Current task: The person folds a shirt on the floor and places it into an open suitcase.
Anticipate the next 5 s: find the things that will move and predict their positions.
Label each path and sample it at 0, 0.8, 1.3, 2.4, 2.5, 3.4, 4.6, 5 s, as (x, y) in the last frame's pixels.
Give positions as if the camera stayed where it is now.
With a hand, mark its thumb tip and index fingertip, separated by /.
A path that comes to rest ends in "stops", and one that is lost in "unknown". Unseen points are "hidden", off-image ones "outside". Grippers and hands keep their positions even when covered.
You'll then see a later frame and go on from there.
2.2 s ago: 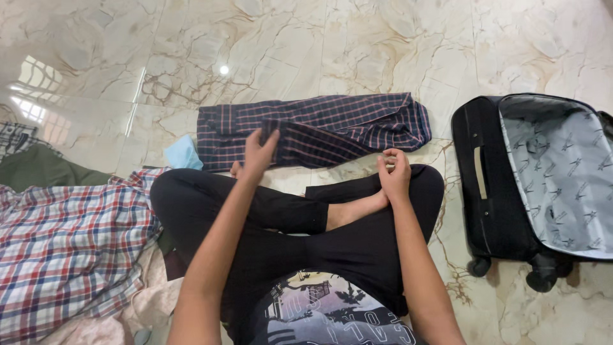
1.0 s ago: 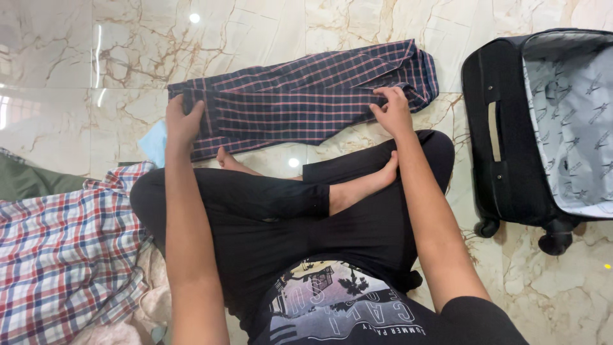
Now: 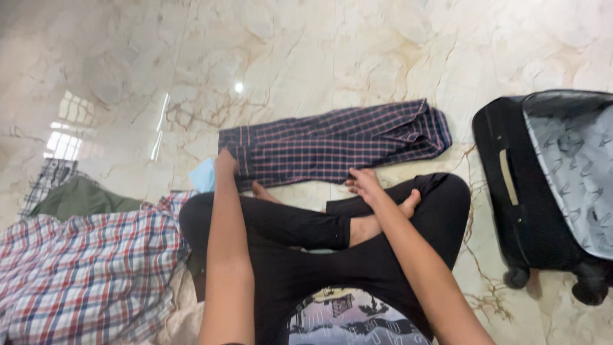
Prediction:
left hand: (235, 157)/(227, 149) (289, 172)/(282, 159) (312, 191)/(308, 188) (316, 184)/(316, 169) (315, 183)/(315, 167) (311, 180)/(312, 166) (316, 181)/(314, 169) (309, 168)/(305, 132)
right hand: (350, 168)/(355, 170) (349, 167)/(352, 174) (348, 168)/(352, 169) (349, 156)/(351, 160) (349, 156)/(350, 160) (355, 164)/(375, 150) (338, 174)/(342, 162) (335, 150)/(355, 132)

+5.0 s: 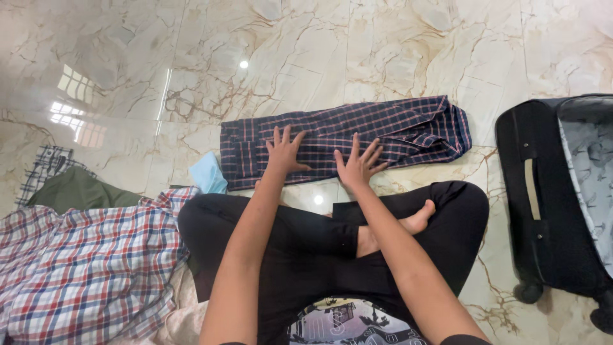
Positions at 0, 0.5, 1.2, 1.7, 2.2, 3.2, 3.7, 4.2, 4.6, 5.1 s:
navy plaid shirt: (343, 139) (324, 123) (307, 107) (317, 99) (325, 109) (346, 109) (345, 109) (339, 122) (331, 141) (328, 148)
left hand: (308, 168)/(304, 131) (308, 153)/(296, 124) (318, 145)/(300, 121) (307, 133)/(279, 120) (305, 150)/(285, 137) (323, 173)/(312, 167) (320, 166)/(318, 158) (310, 178)/(309, 170) (300, 200)/(292, 188) (299, 215)/(300, 208)
right hand: (335, 151)/(357, 132) (328, 129)/(342, 109) (313, 96)/(304, 77) (332, 114)/(353, 105) (336, 156)/(341, 154) (352, 181)/(356, 179) (359, 177)/(359, 169) (356, 185)/(352, 180) (353, 207)/(349, 200) (358, 222)/(352, 215)

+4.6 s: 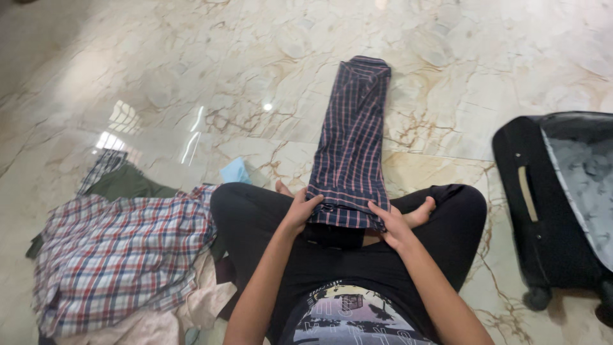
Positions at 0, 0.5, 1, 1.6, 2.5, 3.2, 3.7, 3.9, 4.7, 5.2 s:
left hand: (321, 197)/(314, 188) (320, 209)/(321, 203) (316, 144)/(325, 153) (331, 171)/(317, 164) (336, 180)/(322, 166) (332, 173)/(321, 164) (337, 175)/(321, 160) (338, 177)/(334, 161) (336, 188)/(342, 171) (341, 180)/(330, 169)
right hand: (370, 204)/(366, 199) (374, 218)/(369, 213) (396, 168)/(384, 172) (371, 177)/(385, 168) (368, 172)/(380, 169) (377, 167)/(391, 161) (383, 153)/(395, 146) (392, 144)/(401, 145) (379, 156)/(377, 158) (384, 174)/(397, 162)

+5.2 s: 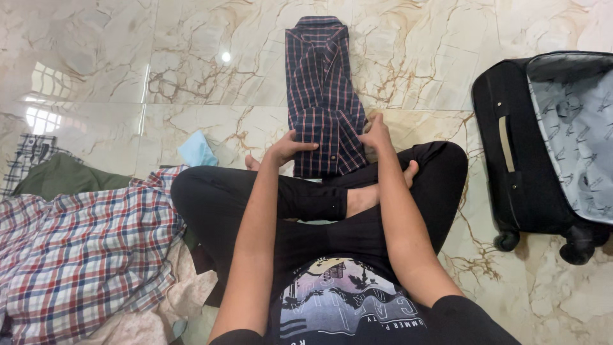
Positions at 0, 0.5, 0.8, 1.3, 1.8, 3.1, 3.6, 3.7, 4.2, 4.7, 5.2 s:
left hand: (313, 147)/(300, 135) (315, 146)/(317, 130) (316, 142)/(314, 128) (313, 132)/(305, 127) (305, 127)/(303, 125) (305, 133)/(300, 128) (308, 138)/(291, 128) (307, 137)/(294, 127) (301, 133)/(298, 128) (310, 128)/(308, 123) (305, 112)/(293, 108)
right hand: (357, 135)/(370, 121) (349, 117)/(351, 113) (340, 129)/(344, 129) (339, 133)/(341, 122) (344, 126)/(346, 112) (330, 138)/(329, 133) (330, 138)/(330, 130) (332, 137)/(332, 128) (337, 126)/(340, 115) (340, 128)/(342, 116) (361, 107)/(369, 102)

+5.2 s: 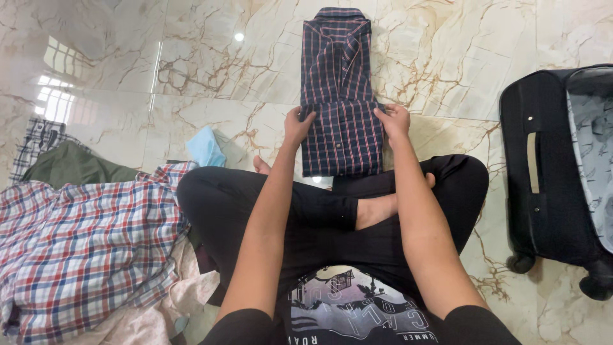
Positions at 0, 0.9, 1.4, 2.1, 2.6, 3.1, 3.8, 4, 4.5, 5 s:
navy plaid shirt: (338, 96) (338, 97) (338, 96) (333, 98) (330, 105) stops
left hand: (316, 114)/(304, 108) (306, 118)/(299, 110) (303, 114)/(300, 110) (335, 135)/(323, 111) (317, 144)/(303, 120) (332, 146)/(318, 119) (330, 132)/(316, 108) (334, 135)/(323, 111) (318, 134)/(299, 111) (321, 137)/(310, 113)
right hand: (375, 111)/(384, 105) (371, 112)/(370, 109) (378, 111)/(383, 109) (346, 122)/(356, 103) (355, 127)/(372, 110) (333, 133)/(343, 110) (337, 121)/(350, 100) (334, 127)/(345, 105) (346, 122)/(363, 105) (331, 131)/(341, 109)

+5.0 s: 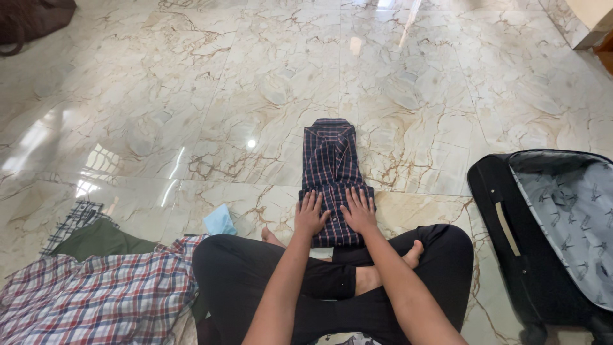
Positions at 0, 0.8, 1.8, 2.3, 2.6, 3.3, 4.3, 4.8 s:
navy plaid shirt: (333, 182) (336, 180) (335, 185) (337, 182) (335, 182) (330, 206) (333, 205) (340, 194)
left hand: (330, 210)/(320, 190) (339, 214)/(336, 193) (327, 224)/(301, 205) (327, 222)/(318, 216) (324, 222)/(305, 210) (315, 248)/(288, 221) (308, 244)/(307, 226) (317, 187)/(314, 182)
right hand: (340, 205)/(347, 185) (338, 210)/(342, 192) (350, 222)/(369, 215) (354, 220)/(365, 213) (356, 218)/(360, 214) (359, 246)/(365, 232) (377, 239)/(367, 227) (360, 199)/(365, 194)

